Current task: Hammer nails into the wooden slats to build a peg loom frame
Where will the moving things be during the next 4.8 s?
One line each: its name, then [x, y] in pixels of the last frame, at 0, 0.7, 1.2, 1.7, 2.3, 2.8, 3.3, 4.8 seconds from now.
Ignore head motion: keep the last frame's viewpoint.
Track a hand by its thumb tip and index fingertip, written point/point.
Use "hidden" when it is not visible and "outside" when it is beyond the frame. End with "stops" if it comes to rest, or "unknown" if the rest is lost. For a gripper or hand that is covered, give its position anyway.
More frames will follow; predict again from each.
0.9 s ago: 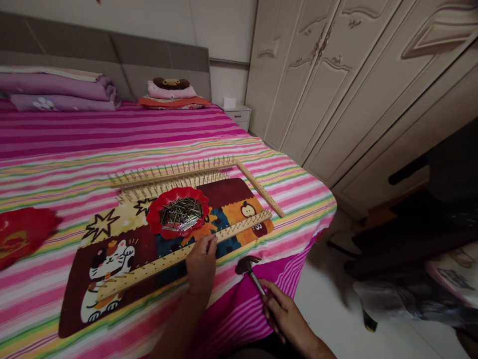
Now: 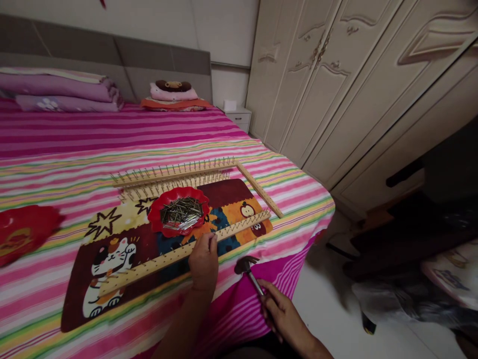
claw hammer: [257, 285] [240, 251] [246, 267] [252, 284] [253, 283] [254, 286] [255, 287] [233, 244]
small metal nail: hidden hidden hidden hidden [184, 220] [202, 241] [207, 237] [209, 239]
left hand: [214, 237]/[216, 236] [214, 237]/[217, 241] [213, 241]/[216, 239] [182, 224]/[186, 226] [185, 222]/[185, 226] [204, 244]/[202, 246] [207, 239]/[206, 238] [208, 242]/[212, 240]
right hand: [262, 292]/[256, 281] [250, 266]/[241, 248] [256, 285]/[246, 265] [258, 293]/[252, 283] [260, 290]/[252, 282] [259, 293]/[253, 282] [260, 294]/[254, 281] [241, 260]/[231, 241]

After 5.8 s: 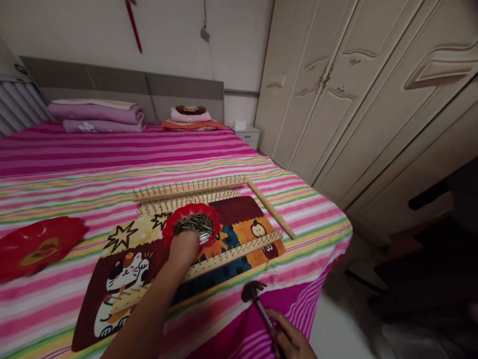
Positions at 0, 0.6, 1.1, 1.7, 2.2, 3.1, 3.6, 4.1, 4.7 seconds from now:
claw hammer: [263, 311] [263, 312] [264, 314] [264, 315] [260, 299] [236, 273] [259, 309] [260, 311] [261, 315]
small metal nail: hidden [200, 238] [211, 261] [212, 259] [214, 260] [215, 261] hidden hidden hidden
left hand: [196, 242]/[199, 244] [200, 243]/[199, 240] [213, 262]/[211, 260] [214, 261]/[212, 260] [214, 263]/[216, 262] [213, 265]/[217, 263] [206, 262]/[209, 258] [197, 241]/[201, 244] [202, 258]/[200, 258]
right hand: [272, 321]/[263, 310] [271, 321]/[262, 309] [270, 324]/[263, 310] [271, 327]/[263, 310] [267, 315]/[256, 295] [247, 291]/[235, 272] [269, 322]/[258, 308] [269, 320]/[259, 310] [268, 323]/[260, 309]

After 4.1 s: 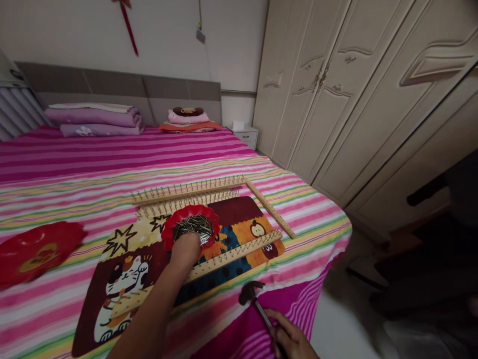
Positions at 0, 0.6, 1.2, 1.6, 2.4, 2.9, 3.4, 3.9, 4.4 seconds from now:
claw hammer: [261, 311] [262, 315] [263, 316] [259, 314] [239, 294] [263, 312] stops
small metal nail: hidden [199, 259] [207, 263] [208, 264] [208, 265] hidden hidden hidden hidden
small metal nail: hidden hidden hidden hidden hidden hidden hidden [194, 252] [198, 264]
left hand: [196, 243]/[200, 246] [201, 260]/[199, 260] [208, 265]/[207, 265] [210, 266]/[209, 265] [209, 269]/[210, 268] [192, 248]/[194, 247] [194, 243]/[198, 247] [196, 254]/[193, 254] [199, 268]/[199, 268]
right hand: [270, 320]/[260, 311] [268, 324]/[261, 310] [269, 325]/[262, 312] [267, 328]/[258, 312] [247, 313]/[236, 287] [270, 324]/[261, 310] unknown

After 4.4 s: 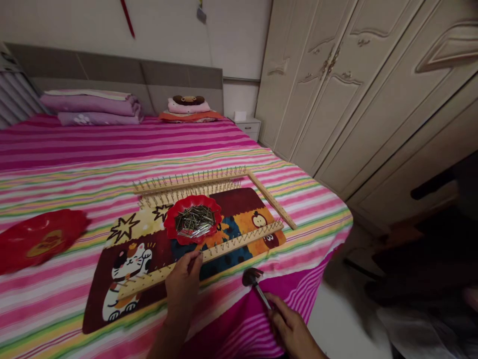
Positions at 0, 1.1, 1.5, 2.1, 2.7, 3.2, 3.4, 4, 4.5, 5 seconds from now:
claw hammer: [264, 297] [245, 276] [219, 270] [261, 296] [261, 292] [261, 293] [261, 293] [262, 295] stops
small metal nail: hidden hidden hidden hidden hidden [196, 236] [194, 247] [191, 259] [196, 256] [197, 257]
left hand: [201, 255]/[201, 255] [204, 256]/[206, 257] [202, 258]/[205, 259] [195, 238]/[197, 237] [197, 229]/[199, 234] [197, 240]/[196, 237] [190, 252]/[192, 245] [192, 260]/[188, 257] [196, 259]/[194, 259] [197, 259]/[197, 258]
right hand: [269, 307]/[262, 294] [253, 291]/[243, 273] [229, 283]/[218, 267] [270, 307]/[261, 297] [270, 300]/[259, 294] unknown

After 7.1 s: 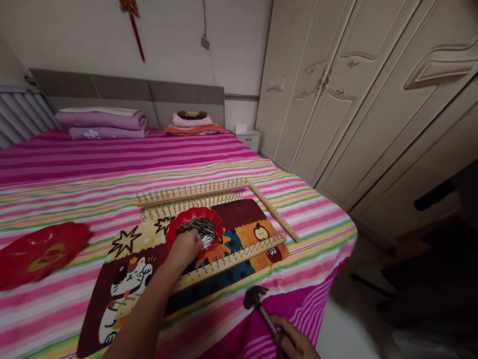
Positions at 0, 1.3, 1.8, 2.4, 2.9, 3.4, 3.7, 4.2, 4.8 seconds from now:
claw hammer: [265, 316] [257, 317] [207, 296] [258, 318] [263, 313] [264, 316] stops
small metal nail: [200, 239] [192, 277] [189, 279] [185, 276] hidden hidden hidden hidden hidden
small metal nail: hidden hidden hidden hidden hidden [197, 240] [177, 273] [175, 290] [182, 282]
left hand: [199, 243]/[200, 245] [190, 282]/[192, 279] [189, 284]/[193, 283] [183, 282]/[185, 277] [197, 248]/[200, 250] [202, 241]/[199, 247] [178, 273]/[176, 270] [175, 293]/[173, 291] [181, 285]/[180, 283]
right hand: [275, 327]/[264, 319] [267, 332]/[256, 318] [216, 315]/[202, 293] [268, 336]/[257, 317] [272, 325]/[262, 315] unknown

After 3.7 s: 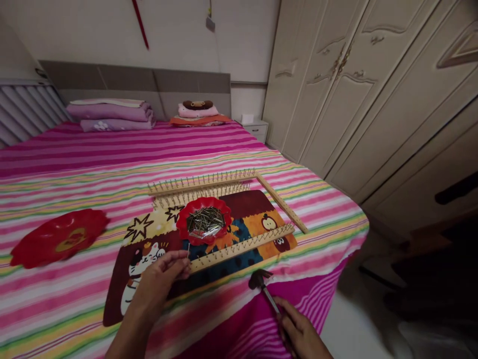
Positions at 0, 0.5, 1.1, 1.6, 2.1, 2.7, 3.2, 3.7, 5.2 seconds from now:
claw hammer: [271, 300] [270, 301] [271, 301] [243, 292] [221, 284] [272, 300] stops
small metal nail: [188, 256] [187, 272] [193, 265] [195, 266] [196, 265] hidden hidden hidden hidden
left hand: [190, 257]/[188, 254] [188, 274]/[185, 273] [192, 268]/[191, 266] [195, 267]/[196, 265] [194, 268]/[196, 266] [190, 233]/[192, 234] [195, 223]/[194, 232] [192, 230]/[193, 234] [185, 267]/[183, 265]
right hand: [277, 308]/[269, 297] [276, 310]/[270, 298] [278, 310]/[271, 298] [251, 308]/[240, 290] [232, 300]/[218, 284] [280, 310]/[271, 301] stops

